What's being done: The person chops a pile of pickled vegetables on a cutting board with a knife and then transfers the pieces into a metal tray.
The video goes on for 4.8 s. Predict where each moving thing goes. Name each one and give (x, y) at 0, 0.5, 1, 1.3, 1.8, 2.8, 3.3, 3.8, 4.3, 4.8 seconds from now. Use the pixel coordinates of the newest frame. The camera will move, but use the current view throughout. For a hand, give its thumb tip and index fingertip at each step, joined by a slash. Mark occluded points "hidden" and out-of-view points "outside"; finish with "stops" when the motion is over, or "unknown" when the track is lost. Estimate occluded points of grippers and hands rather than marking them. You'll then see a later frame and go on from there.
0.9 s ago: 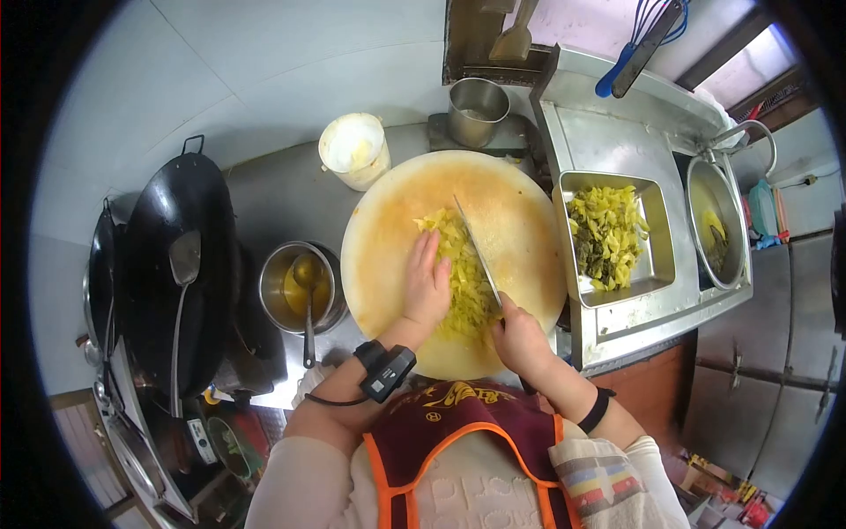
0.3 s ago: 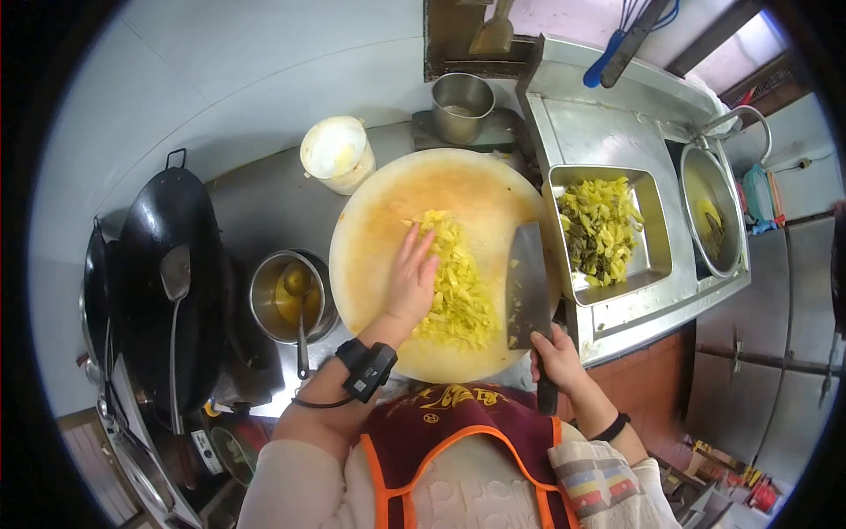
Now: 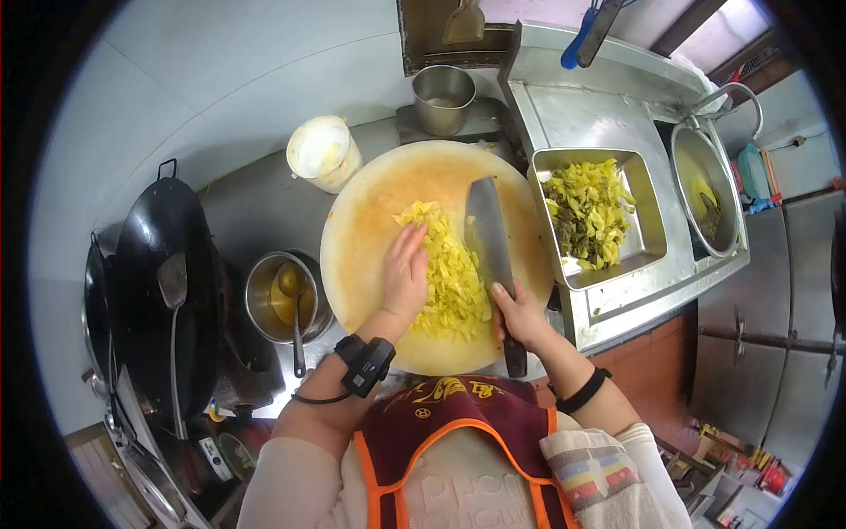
kitchen cleaver: (492, 249) (462, 234) (503, 204) (640, 176) (672, 199) (486, 248) (485, 283) (526, 318) (485, 307) (450, 272)
large pile of chopped pickled vegetables: (448, 274) (447, 260) (472, 244) (584, 214) (604, 208) stops
left hand: (422, 252)/(422, 228) (433, 252)/(428, 229) (457, 228)/(458, 203) (606, 182)/(609, 160) (625, 162)/(617, 154) (450, 332)/(449, 284) (432, 329)/(404, 271) (445, 310)/(428, 271) (436, 305)/(420, 276) (466, 304)/(438, 270)
right hand: (494, 286)/(493, 293) (464, 284)/(460, 291) (499, 281)/(491, 284) (621, 250)/(606, 251) (658, 243)/(655, 236) (518, 309)/(515, 283) (512, 342)/(507, 317) (528, 366)/(528, 361) (490, 357)/(489, 349) (457, 351)/(455, 344)

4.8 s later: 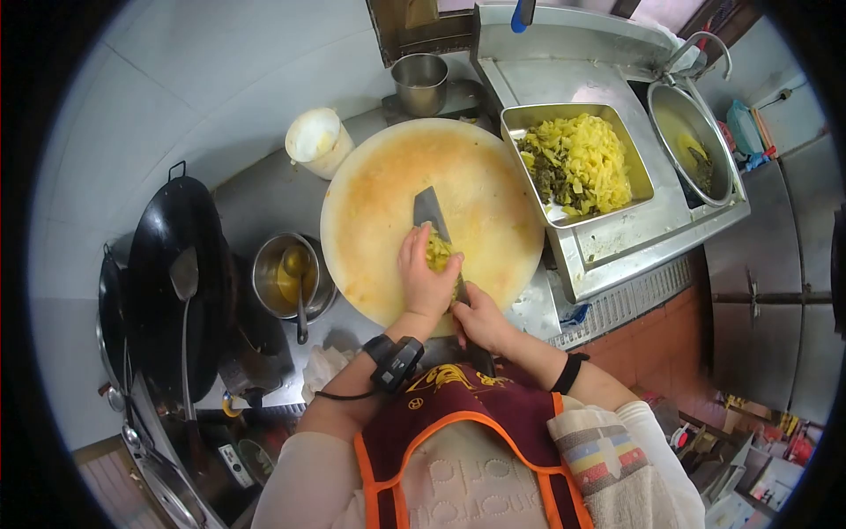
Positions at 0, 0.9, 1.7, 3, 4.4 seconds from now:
kitchen cleaver: (438, 227) (627, 147) (495, 225) (451, 249) (633, 203)
small heap of chopped pickled vegetables: (438, 253) (587, 135) hidden hidden hidden
left hand: (456, 257)/(426, 227) (589, 146)/(576, 119) (377, 205)/(374, 187) (445, 265)/(443, 238) (523, 175)/(549, 144)
right hand: (452, 304)/(450, 299) (630, 207)/(625, 197) (539, 288)/(528, 274) (487, 305)/(471, 292) (643, 280)/(633, 258)

